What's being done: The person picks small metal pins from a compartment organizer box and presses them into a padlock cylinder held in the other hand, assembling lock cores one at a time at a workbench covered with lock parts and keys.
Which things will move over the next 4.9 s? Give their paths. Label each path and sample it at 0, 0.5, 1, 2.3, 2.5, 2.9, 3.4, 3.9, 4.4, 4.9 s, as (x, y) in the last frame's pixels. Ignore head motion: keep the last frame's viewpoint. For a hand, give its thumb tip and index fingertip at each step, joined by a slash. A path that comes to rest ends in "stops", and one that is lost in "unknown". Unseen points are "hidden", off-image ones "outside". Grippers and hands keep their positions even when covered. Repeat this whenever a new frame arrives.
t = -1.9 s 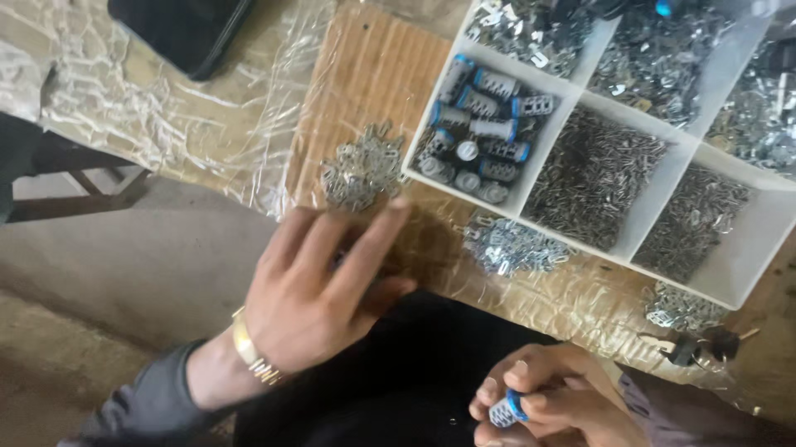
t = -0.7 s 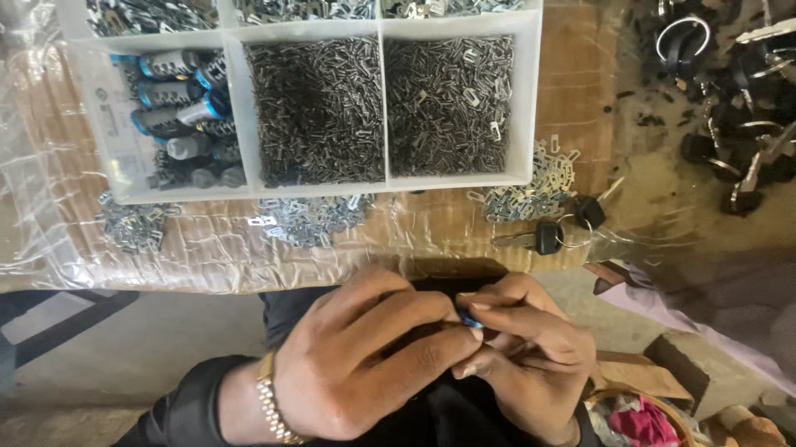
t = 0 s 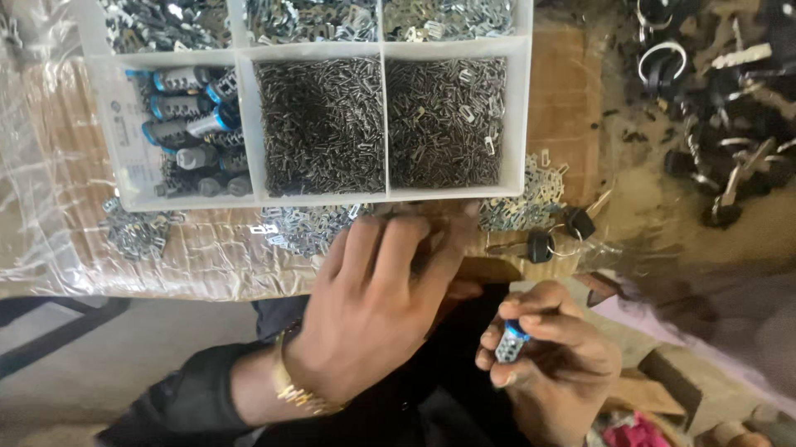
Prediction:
grey lock cylinder with blue cap: (511, 341) (443, 328) (324, 369) (381, 319) (351, 323) (331, 341) (448, 332) (387, 331) (371, 385) (415, 334)
left hand: (445, 265)/(472, 210) (403, 354)/(402, 337) (273, 387)/(274, 349) (325, 343)/(309, 340) (291, 362)/(279, 347) (232, 299)/(200, 252) (253, 301)/(246, 281) (254, 309)/(244, 299) (348, 396)/(356, 371) (297, 312)/(280, 304)
right hand: (504, 373)/(529, 328) (443, 351)/(457, 312) (335, 392)/(334, 352) (376, 349)/(392, 303) (356, 347)/(361, 302) (334, 368)/(337, 316) (443, 357)/(465, 297) (379, 359)/(394, 304) (379, 402)/(382, 362) (410, 359)/(426, 307)

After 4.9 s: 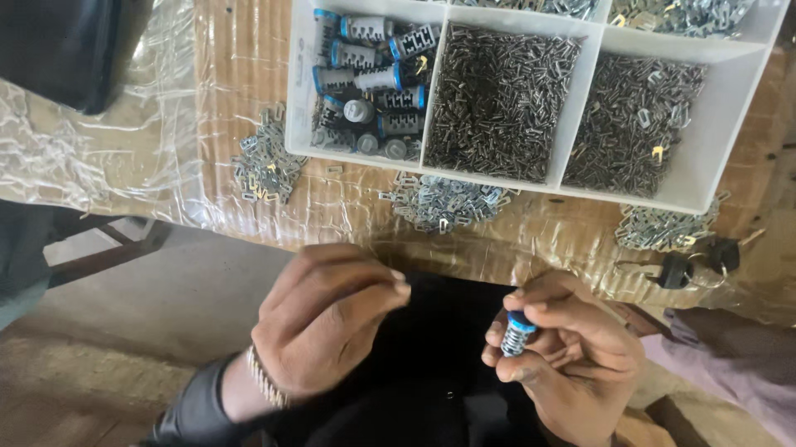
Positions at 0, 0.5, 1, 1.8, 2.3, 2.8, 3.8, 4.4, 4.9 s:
grey lock cylinder with blue cap: (516, 334) (491, 379) (534, 341) (494, 363) (765, 395) hidden hidden hidden hidden
black-headed keys on a ring: (696, 262) (696, 262) (696, 262) (696, 262) (712, 262) (410, 377) (515, 42) hidden hidden
left hand: (423, 289)/(424, 278) (468, 375)/(495, 364) (420, 297)/(433, 284) (494, 397)/(510, 369) (682, 313)/(697, 295) (421, 402)/(430, 382) (531, 137)/(510, 101) (543, 16)/outside outside
right hand: (505, 358)/(534, 309) (482, 394)/(494, 348) (528, 370)/(555, 325) (495, 392)/(501, 356) (759, 410)/(773, 397) (456, 378)/(472, 343) (653, 50)/(638, 8) (737, 9)/(708, 5) outside

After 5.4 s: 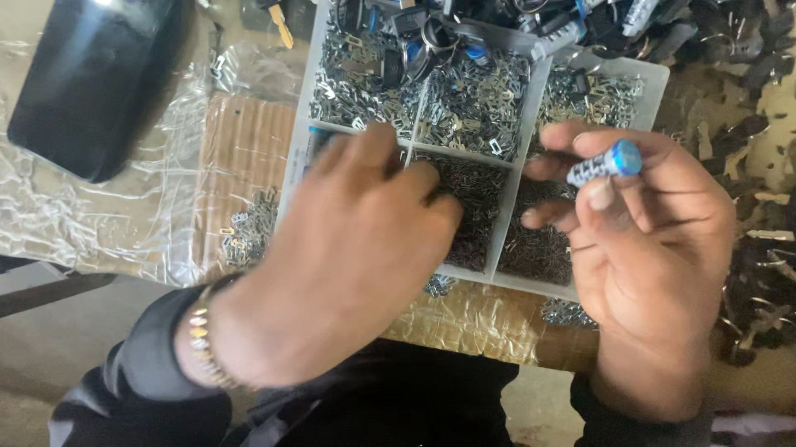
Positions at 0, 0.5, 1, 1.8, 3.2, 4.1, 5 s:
grey lock cylinder with blue cap: (604, 165) (562, 203) (554, 205) (543, 216) (531, 223) (548, 211) (534, 230)
left hand: (419, 197)/(416, 200) (475, 204)/(470, 186) (485, 222)/(482, 194) (512, 220)/(500, 195) (487, 233)/(465, 207) (490, 222)/(490, 203) (476, 238)/(487, 217)
right hand: (594, 191)/(590, 155) (569, 203)/(574, 178) (534, 214)/(572, 161) (535, 221)/(556, 186) (529, 227)/(548, 202) (536, 222)/(568, 180) (518, 237)/(547, 213)

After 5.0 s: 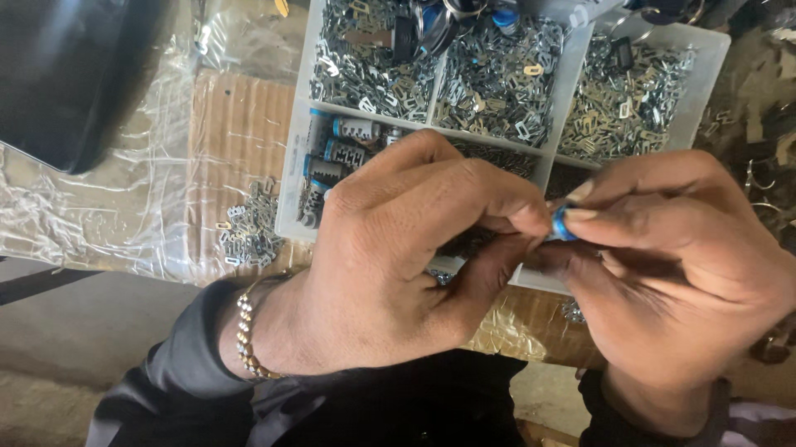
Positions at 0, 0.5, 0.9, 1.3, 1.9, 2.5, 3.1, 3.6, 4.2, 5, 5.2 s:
grey lock cylinder with blue cap: (560, 223) (581, 187) (572, 208) (580, 202) (589, 197) (578, 222) (599, 212) (584, 412) (543, 393) (686, 338) (726, 314)
left hand: (506, 243)/(524, 222) (516, 202)/(500, 182) (531, 241)/(531, 214) (519, 199)/(514, 180) (533, 212)/(532, 193) (544, 244)/(550, 222) (499, 223)/(506, 198) (725, 308)/(782, 302) (590, 377)/(680, 357) (556, 361)/(588, 346) (563, 349)/(588, 333)
right hand: (548, 236)/(585, 211) (561, 222)/(613, 166) (567, 222)/(604, 188) (556, 213)/(605, 168) (563, 219)/(628, 179) (565, 232)/(613, 202) (568, 217)/(632, 152) outside/(609, 422) (529, 412)/(562, 390) (662, 345)/(725, 344) (690, 324)/(752, 322)

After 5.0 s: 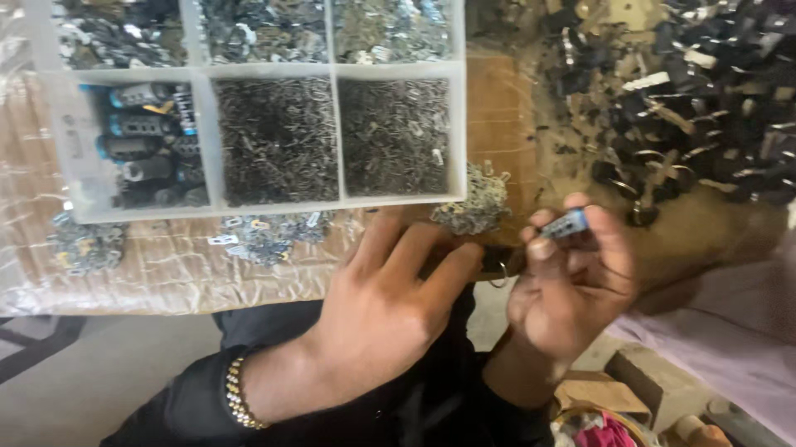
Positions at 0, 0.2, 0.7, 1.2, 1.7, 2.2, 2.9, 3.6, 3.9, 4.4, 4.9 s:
grey lock cylinder with blue cap: (563, 226) (587, 189) (609, 145) (427, 342) (400, 368) (400, 336) (383, 370) (472, 356) (445, 347) (476, 336) (439, 346)
black-headed keys on a ring: (496, 263) (490, 257) (484, 247) stops
left hand: (437, 285)/(456, 258) (438, 270)/(451, 244) (416, 307)/(422, 277) (172, 375)/(168, 379) (293, 300)/(286, 243) (287, 331)/(270, 328) (363, 383)/(357, 347) (384, 295)/(395, 277) (346, 309)/(336, 305) (319, 324)/(320, 305) (304, 298)/(316, 278)
right hand: (547, 242)/(596, 220) (561, 210)/(610, 188) (578, 174)/(644, 143) (423, 376)/(442, 323) (386, 393)/(397, 342) (390, 363)/(408, 309) (386, 396)/(391, 362) (458, 375)/(481, 339) (433, 371)/(455, 332) (459, 362)/(486, 327) (427, 372)/(450, 329)

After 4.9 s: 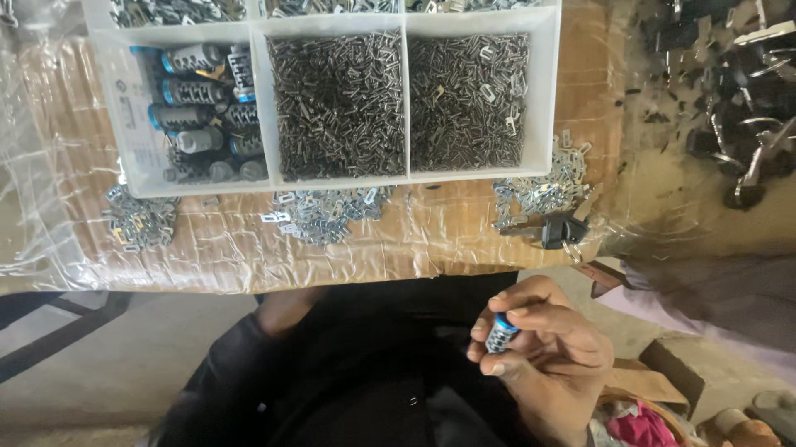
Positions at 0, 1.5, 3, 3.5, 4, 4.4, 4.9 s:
grey lock cylinder with blue cap: (501, 333) (454, 322) (393, 314) (384, 340) (398, 332) (449, 327) (449, 328)
left hand: (344, 277)/(355, 258) (412, 343)/(413, 333) (287, 361)/(286, 342) (328, 390)/(333, 382) (236, 282)/(219, 236) (349, 310)/(351, 304) (425, 347)/(427, 334)
right hand: (487, 359)/(515, 315) (448, 343)/(464, 299) (395, 346)/(407, 285) (395, 368)/(388, 327) (397, 357)/(403, 301) (441, 358)/(460, 300) (448, 363)/(457, 316)

